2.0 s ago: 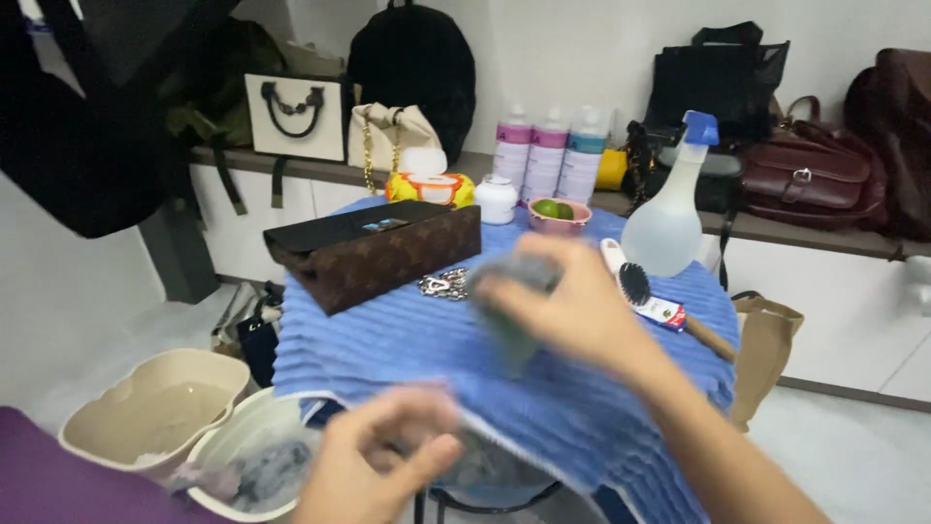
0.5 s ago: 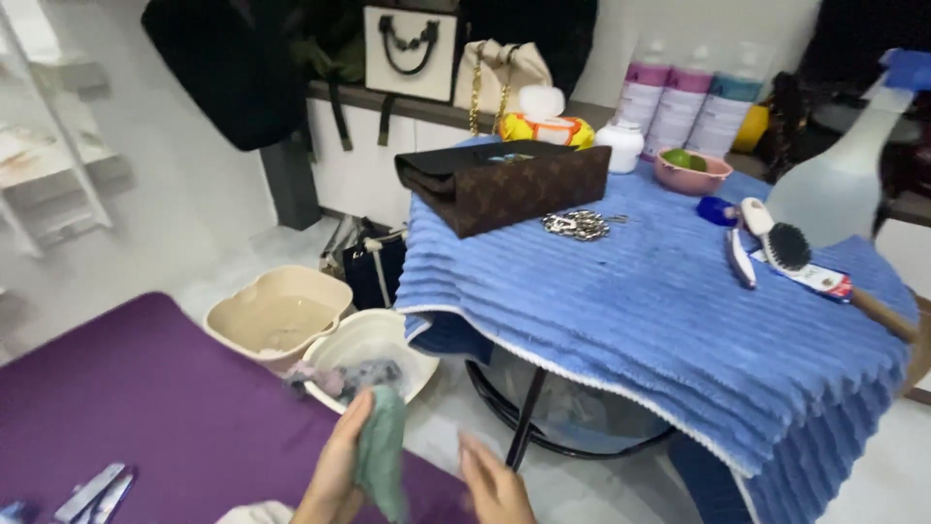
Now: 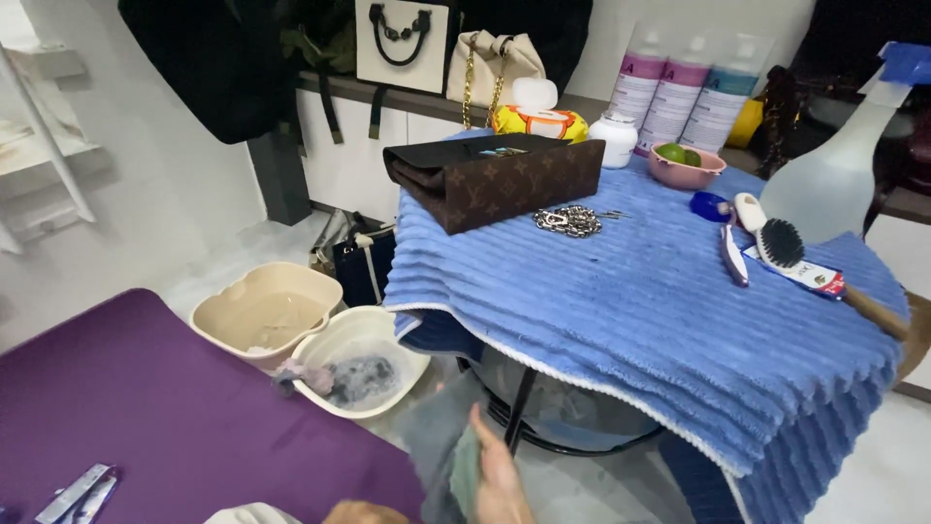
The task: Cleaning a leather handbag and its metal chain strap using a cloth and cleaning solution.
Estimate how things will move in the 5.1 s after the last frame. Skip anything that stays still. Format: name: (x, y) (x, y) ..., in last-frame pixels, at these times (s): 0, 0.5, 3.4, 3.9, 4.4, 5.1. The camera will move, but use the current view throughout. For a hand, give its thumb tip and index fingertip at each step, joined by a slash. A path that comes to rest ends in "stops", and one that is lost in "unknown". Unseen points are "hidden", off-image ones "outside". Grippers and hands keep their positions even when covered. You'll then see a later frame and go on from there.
small green-grey cloth: (447, 454) (463, 447) (462, 458) (458, 464) (454, 469) (702, 133)
left hand: (445, 434)/(444, 422) (465, 450)/(468, 409) (442, 453)/(440, 440) (382, 433)/(360, 396) (412, 456)/(419, 457) (654, 111)/(717, 84)
right hand: (431, 428)/(430, 448) (474, 387)/(461, 359) unknown

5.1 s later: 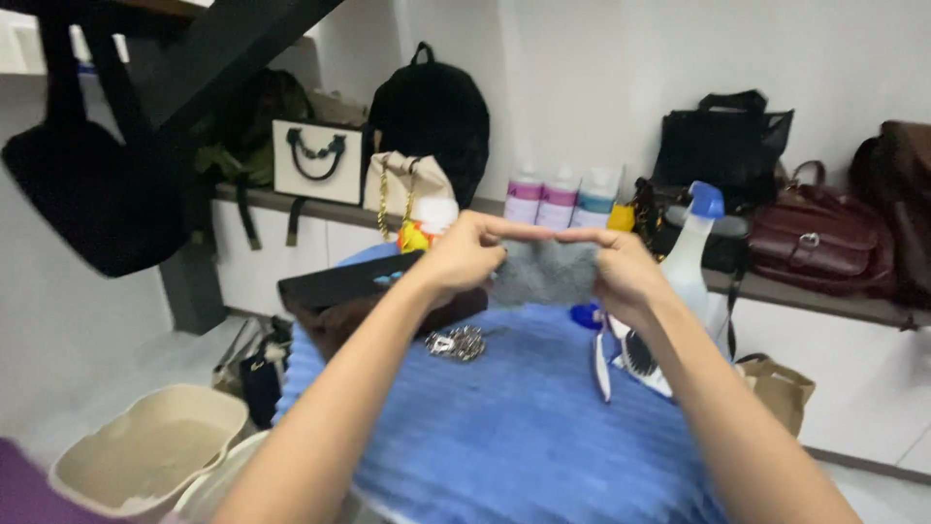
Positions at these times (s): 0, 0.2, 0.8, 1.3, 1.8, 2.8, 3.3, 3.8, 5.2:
small green-grey cloth: (544, 274) (553, 264) (541, 311) (536, 306) (528, 300) stops
silver metal chain strap: (455, 344) (455, 344) (455, 344) (468, 338) (466, 324) (467, 331) stops
left hand: (497, 263)/(543, 240) (511, 252)/(547, 235) (499, 303)/(503, 306) (513, 289)/(514, 288) (517, 266)/(533, 254) (525, 255)/(532, 278) (532, 261)/(539, 267) (524, 263)/(530, 266) (526, 263)/(514, 275)
right hand: (571, 275)/(552, 233) (566, 270)/(561, 234) (566, 286)/(561, 281) (505, 279)/(486, 282) (558, 267)/(547, 270) (548, 273)/(532, 272) (546, 270)/(535, 266) (545, 269)/(529, 268) (559, 248)/(534, 272)

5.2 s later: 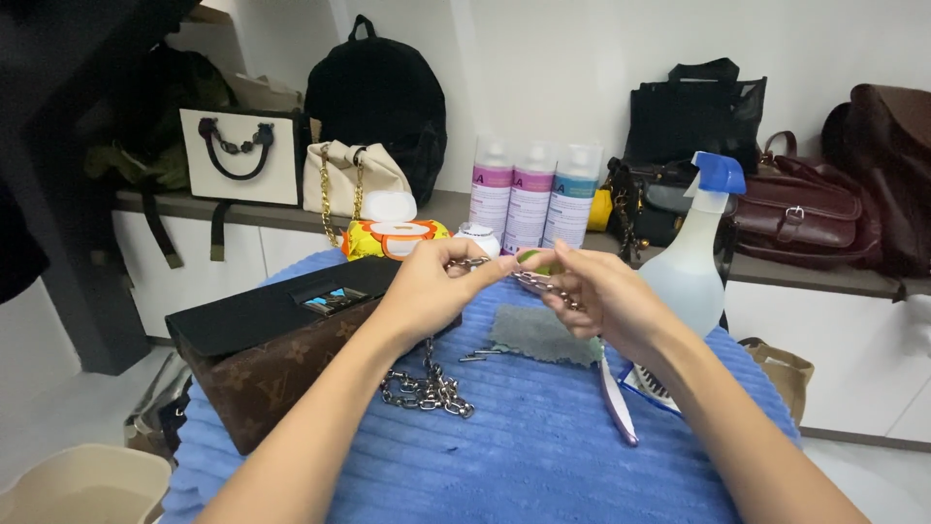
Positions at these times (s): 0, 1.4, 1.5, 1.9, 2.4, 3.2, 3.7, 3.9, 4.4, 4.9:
silver metal chain strap: (431, 364) (487, 305) (487, 304) (490, 315) (493, 329) (501, 311) (505, 311) (507, 306) (508, 296) (508, 283)
left hand: (507, 266)/(492, 282) (505, 275)/(506, 316) (506, 276)/(502, 319) (509, 288)/(523, 317) (506, 314)/(521, 331) (500, 312)/(511, 305) (496, 298)/(494, 320) (500, 297)/(497, 318) (498, 294)/(495, 309) (494, 287)/(498, 289)
right hand: (550, 242)/(518, 276) (603, 222)/(640, 272) (606, 226)/(644, 272) (659, 208)/(671, 254) (565, 259)/(563, 275) (516, 310)/(527, 337) (519, 313)/(503, 315) (522, 307)/(508, 303) (514, 303)/(505, 283) (513, 289)/(504, 273)

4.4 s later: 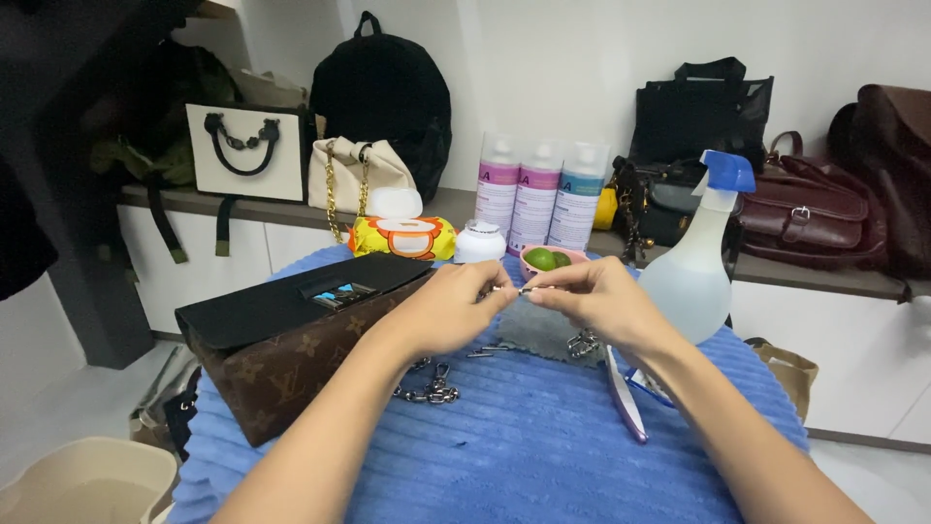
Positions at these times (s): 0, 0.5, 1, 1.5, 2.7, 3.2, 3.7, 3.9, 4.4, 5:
silver metal chain strap: (519, 291) (520, 279) (510, 277) (510, 272) (522, 259) (517, 267) (521, 277) (530, 272) (524, 292) (522, 278)
left hand: (510, 290)/(506, 305) (506, 282)/(509, 285) (510, 283)/(505, 286) (506, 278)/(505, 281) (507, 255)/(501, 286) (498, 260)/(505, 284) (491, 282)/(497, 294) (515, 278)/(505, 290) (516, 282)/(520, 295) (521, 287)/(525, 291)
right hand: (526, 298)/(517, 278) (524, 285)/(515, 269) (526, 286)/(510, 275) (528, 280)/(509, 260) (540, 267)/(528, 252) (537, 272)/(517, 254) (567, 270)/(545, 254) (573, 271)/(550, 258) (534, 286)/(527, 320) (546, 281)/(536, 298)

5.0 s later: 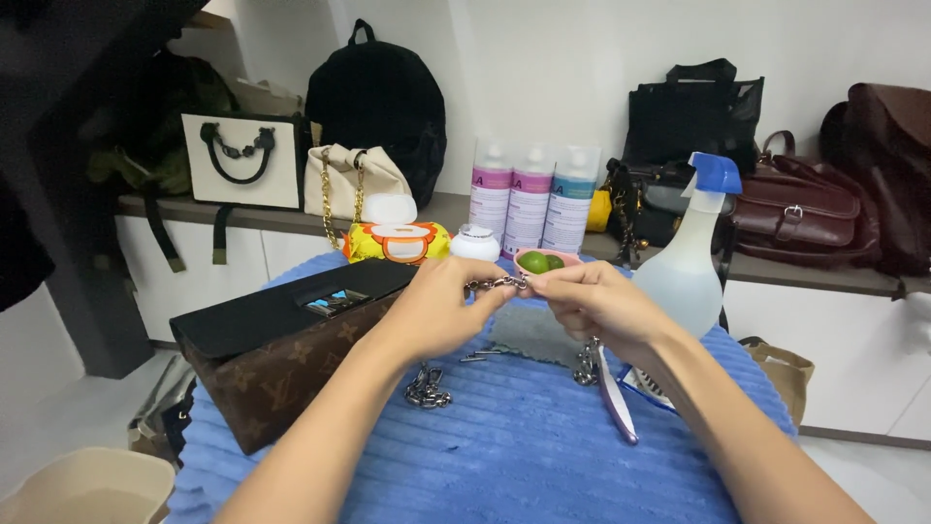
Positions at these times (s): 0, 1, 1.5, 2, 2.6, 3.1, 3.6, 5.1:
silver metal chain strap: (512, 282) (515, 274) (517, 270) (521, 263) (515, 267) (511, 264) (520, 260) (513, 268)
left hand: (511, 291)/(515, 295) (500, 286)/(501, 284) (509, 282)/(512, 280) (512, 277)/(516, 275) (500, 283)/(493, 293) (508, 278)/(513, 260) (520, 266)/(529, 249) (501, 268)/(507, 267)
right hand: (536, 285)/(527, 302) (520, 276)/(509, 262) (532, 265)/(519, 250) (532, 271)/(517, 259) (524, 271)/(531, 288) (520, 271)/(548, 301) (525, 258)/(557, 301) (530, 255)/(514, 279)

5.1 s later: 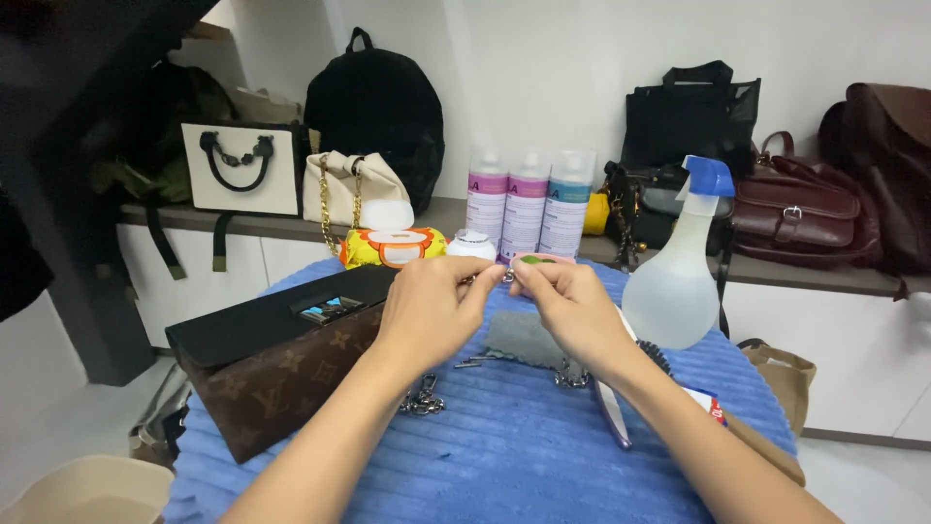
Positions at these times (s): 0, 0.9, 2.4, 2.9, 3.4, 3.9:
silver metal chain strap: (508, 275) (511, 294) (501, 281) stops
left hand: (495, 275)/(502, 274) (502, 285)/(504, 281) stops
right hand: (525, 262)/(509, 287) (520, 279)/(516, 309) (526, 266)/(515, 293) (524, 279)/(504, 292) (527, 272)/(521, 301) (515, 271)/(522, 314)

